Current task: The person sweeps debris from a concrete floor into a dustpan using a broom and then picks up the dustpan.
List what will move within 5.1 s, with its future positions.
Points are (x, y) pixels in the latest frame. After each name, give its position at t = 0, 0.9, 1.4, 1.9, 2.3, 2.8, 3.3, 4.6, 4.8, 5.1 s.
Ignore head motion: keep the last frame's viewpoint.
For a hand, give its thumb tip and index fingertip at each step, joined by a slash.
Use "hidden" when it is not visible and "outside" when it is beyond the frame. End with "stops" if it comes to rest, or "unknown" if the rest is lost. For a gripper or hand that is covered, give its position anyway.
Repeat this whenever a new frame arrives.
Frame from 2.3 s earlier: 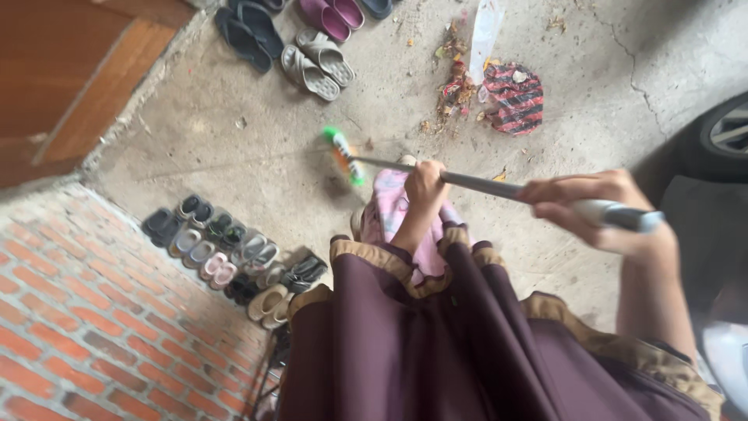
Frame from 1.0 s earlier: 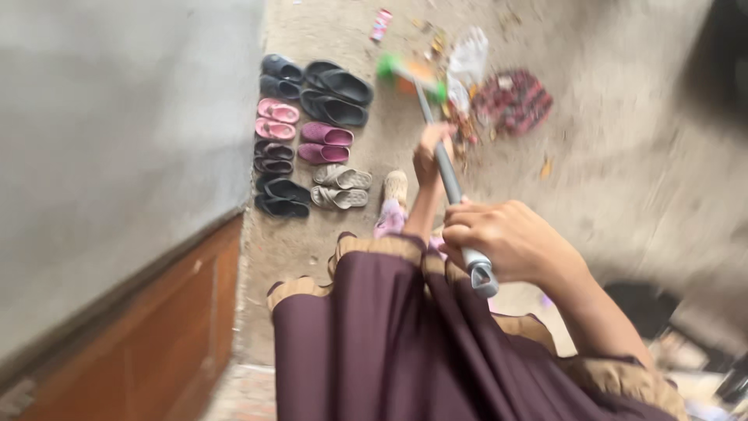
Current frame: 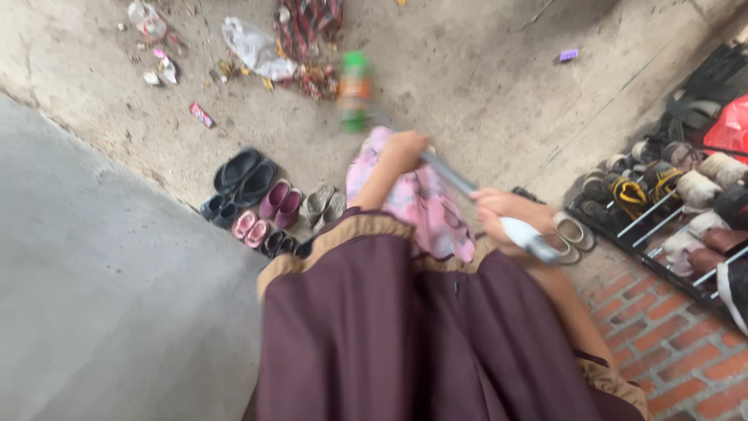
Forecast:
broom with green and orange head: (438, 166) (456, 56) outside outside outside outside outside outside outside outside
red and black striped bag: (311, 23) outside outside stops
pile of dry leaves and scraps: (306, 80) (198, 38) stops
left hand: (425, 155)/(424, 150) (430, 64)/(433, 58) outside outside outside outside outside outside outside outside
right hand: (483, 207)/(484, 211) (530, 54)/(526, 61) outside outside outside unknown

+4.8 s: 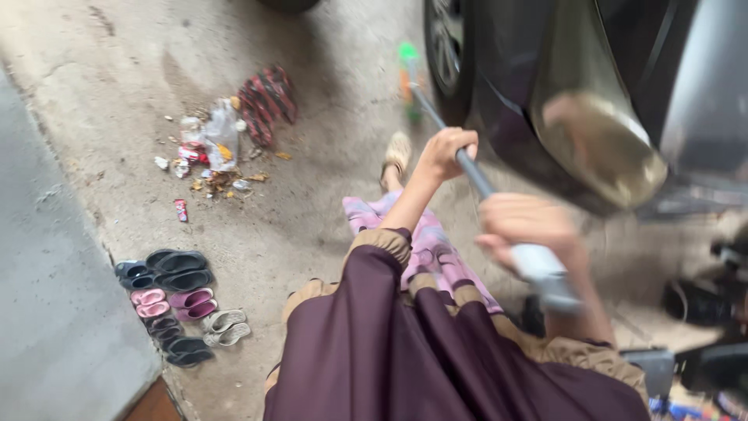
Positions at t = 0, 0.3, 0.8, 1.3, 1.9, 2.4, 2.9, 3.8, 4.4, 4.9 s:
broom with green and orange head: (470, 167) (442, 105) outside outside outside outside outside (115, 63) outside outside
red and black striped bag: (268, 103) (268, 103) (268, 103) (268, 103) (151, 36) (105, 54) (234, 79) stops
pile of dry leaves and scraps: (217, 180) (217, 180) (217, 180) (217, 180) (217, 180) (217, 180) (217, 180) (217, 180) (216, 174) (221, 161)
left hand: (470, 147)/(465, 149) (435, 106)/(433, 105) outside outside (347, 11)/(346, 7) outside (183, 22)/(188, 25) (178, 70)/(183, 74) (9, 60)/(12, 61) (27, 7)/(31, 12)
right hand: (480, 240)/(501, 240) (503, 96)/(504, 113) outside outside outside outside outside outside outside outside

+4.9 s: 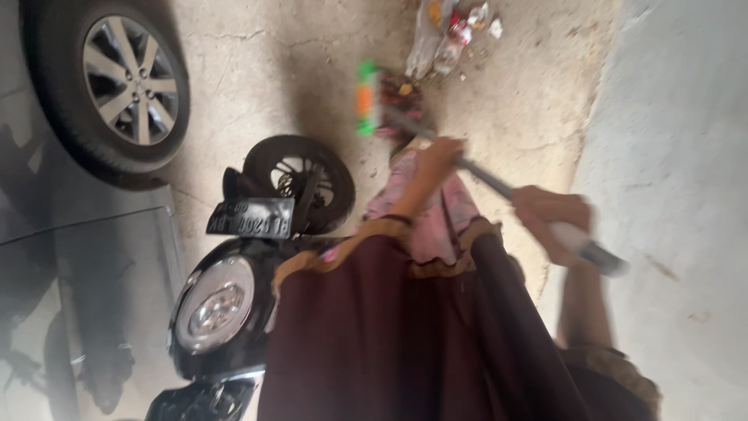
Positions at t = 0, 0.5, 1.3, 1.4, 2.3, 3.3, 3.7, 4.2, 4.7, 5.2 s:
broom with green and orange head: (473, 170) (433, 221) (391, 112) (401, 107) (381, 11) (528, 25) outside outside outside outside
white plastic bag: (428, 35) (428, 35) (428, 35) (428, 35) (428, 35) outside outside outside hidden hidden
pile of dry leaves and scraps: (462, 23) (462, 23) (462, 23) (462, 23) (462, 23) outside outside outside hidden hidden
left hand: (463, 155)/(462, 151) (422, 193)/(426, 192) (388, 95)/(388, 77) (401, 91)/(409, 72) (380, 1)/outside (522, 54)/(526, 48) outside outside outside outside
right hand: (521, 213)/(521, 219) (498, 292)/(503, 305) (436, 161)/(440, 172) (449, 155)/(449, 157) (437, 32)/(436, 32) (596, 47)/(587, 65) outside outside outside outside

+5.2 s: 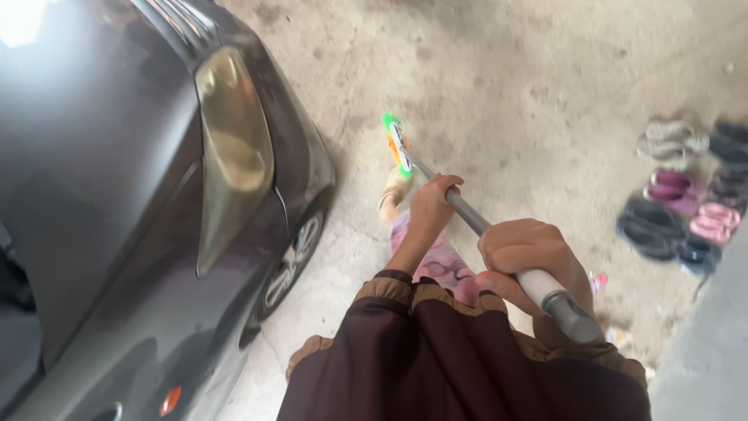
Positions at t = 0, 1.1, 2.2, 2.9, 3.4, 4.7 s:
broom with green and orange head: (462, 207) outside outside outside outside outside
left hand: (452, 194)/(460, 183) outside outside outside outside outside
right hand: (477, 283)/(509, 275) outside outside outside outside outside

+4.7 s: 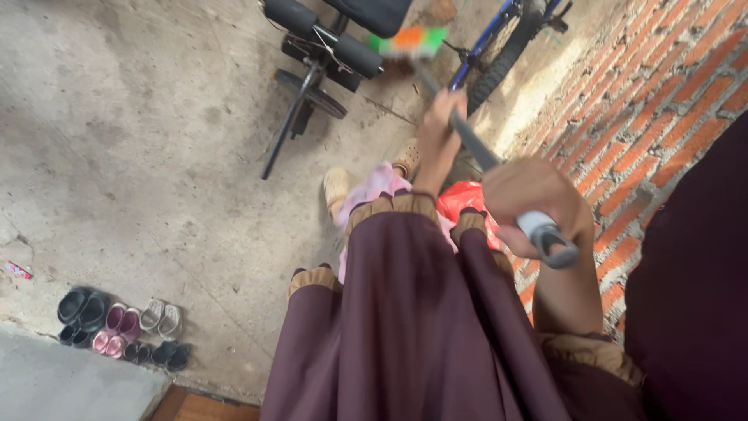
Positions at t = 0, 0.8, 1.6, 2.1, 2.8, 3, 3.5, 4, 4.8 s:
broom with green and orange head: (467, 137) (407, 224) (423, 288) (388, 284) (364, 336) (347, 329) (316, 314) (169, 311) (151, 302)
left hand: (463, 102)/(467, 97) (427, 188)/(429, 184) (429, 240)/(427, 237) (401, 232)/(403, 226) (393, 280)/(395, 276) (369, 273)/(370, 270) (353, 275)/(357, 266) (218, 261)/(220, 260) (201, 261)/(197, 258)
right hand: (507, 240)/(523, 227) (400, 373)/(418, 366) outside outside/(383, 420) outside outside (266, 402)/(271, 414) (100, 419)/(108, 420) (97, 415)/(106, 412)

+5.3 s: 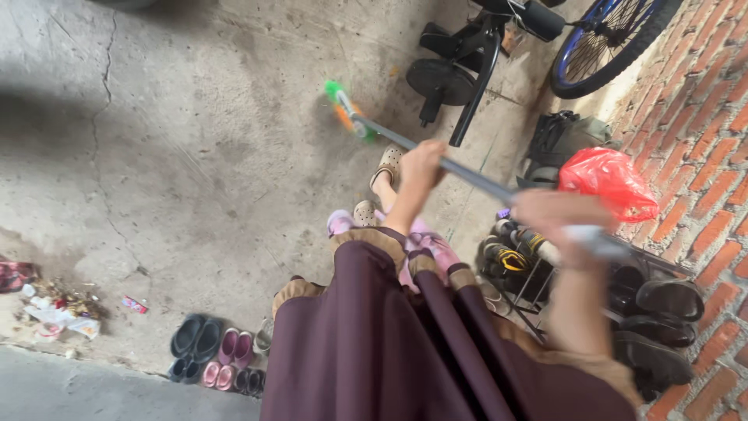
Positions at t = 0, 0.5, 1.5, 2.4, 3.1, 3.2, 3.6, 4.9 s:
broom with green and orange head: (456, 170) (446, 121) outside outside (87, 17) (174, 56) (144, 129) (93, 176)
left hand: (443, 155)/(442, 154) (426, 111)/(425, 112) outside outside (171, 53)/(180, 50) (239, 81)/(245, 84) (184, 129)/(176, 128) (123, 174)/(116, 167)
right hand: (555, 227)/(540, 228) (494, 143)/(511, 148) outside outside outside outside (34, 125)/(8, 91) outside

